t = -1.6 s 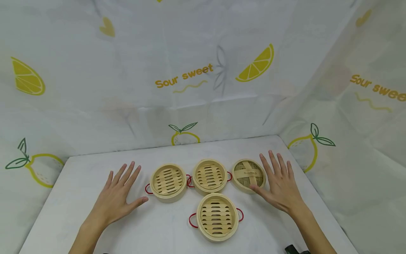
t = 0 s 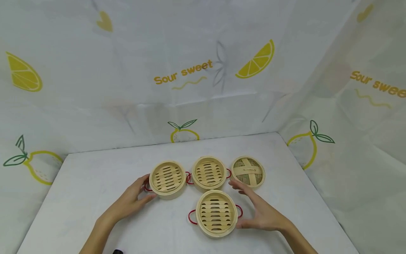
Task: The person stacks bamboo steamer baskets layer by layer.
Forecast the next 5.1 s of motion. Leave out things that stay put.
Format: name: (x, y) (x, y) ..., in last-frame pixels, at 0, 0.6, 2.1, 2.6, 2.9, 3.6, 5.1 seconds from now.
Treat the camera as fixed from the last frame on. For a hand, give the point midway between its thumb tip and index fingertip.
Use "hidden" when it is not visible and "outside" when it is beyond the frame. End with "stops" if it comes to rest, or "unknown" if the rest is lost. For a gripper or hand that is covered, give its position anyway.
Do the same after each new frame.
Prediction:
bamboo steamer basket with red handles: (216, 214) (216, 214) (216, 214) (215, 212) (213, 208) (206, 198) (190, 186)
right hand: (239, 202) (230, 208) (224, 214) (224, 212) (223, 208) (217, 200) (201, 188)

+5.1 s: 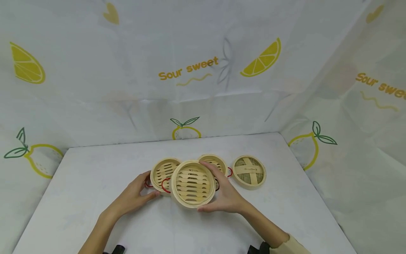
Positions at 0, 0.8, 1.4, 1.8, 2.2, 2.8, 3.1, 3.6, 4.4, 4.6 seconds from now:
bamboo steamer basket with red handles: (192, 184) (186, 179) (181, 177) (177, 176) (175, 176) (172, 174) (170, 173) (169, 171) stops
right hand: (203, 185) (196, 180) (190, 177) (186, 176) (183, 175) (180, 173) (178, 172) (176, 170) stops

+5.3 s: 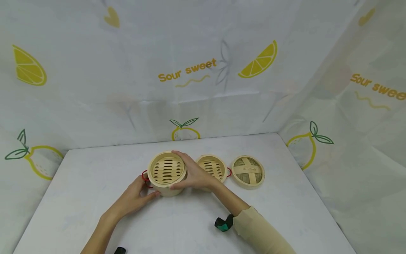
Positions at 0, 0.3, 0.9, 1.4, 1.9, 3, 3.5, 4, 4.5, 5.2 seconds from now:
right hand: (176, 169) (176, 169) (176, 169) (186, 166) (193, 166) (207, 163) (211, 167) (212, 170) stops

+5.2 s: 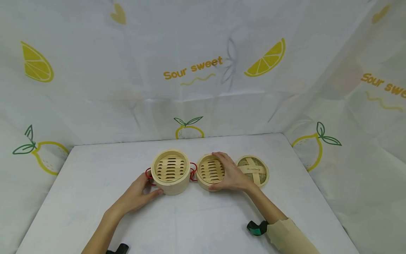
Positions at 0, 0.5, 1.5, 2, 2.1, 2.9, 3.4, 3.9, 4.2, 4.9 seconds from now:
bamboo steamer basket with red handles: (213, 172) (213, 171) (221, 164) (221, 162) (220, 161) (212, 158) (205, 158) (200, 157) (197, 156) (188, 156)
right hand: (215, 171) (215, 171) (224, 163) (223, 161) (223, 161) (217, 158) (210, 157) (206, 157) (203, 156) (193, 156)

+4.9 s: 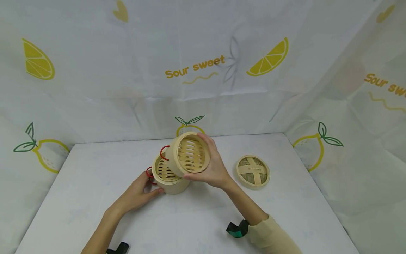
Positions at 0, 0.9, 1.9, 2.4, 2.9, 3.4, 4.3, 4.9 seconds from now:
bamboo steamer basket with red handles: (189, 155) (179, 159) (175, 159) (173, 159) (171, 161) stops
right hand: (194, 155) (185, 159) (179, 159) (176, 159) (174, 161) stops

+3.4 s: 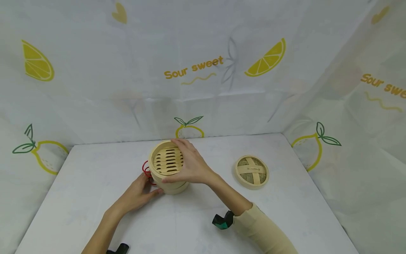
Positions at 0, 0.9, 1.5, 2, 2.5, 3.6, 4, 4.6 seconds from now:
right hand: (171, 160) (170, 159) (171, 159) (176, 162) (185, 162) (226, 163) (242, 164) (257, 168)

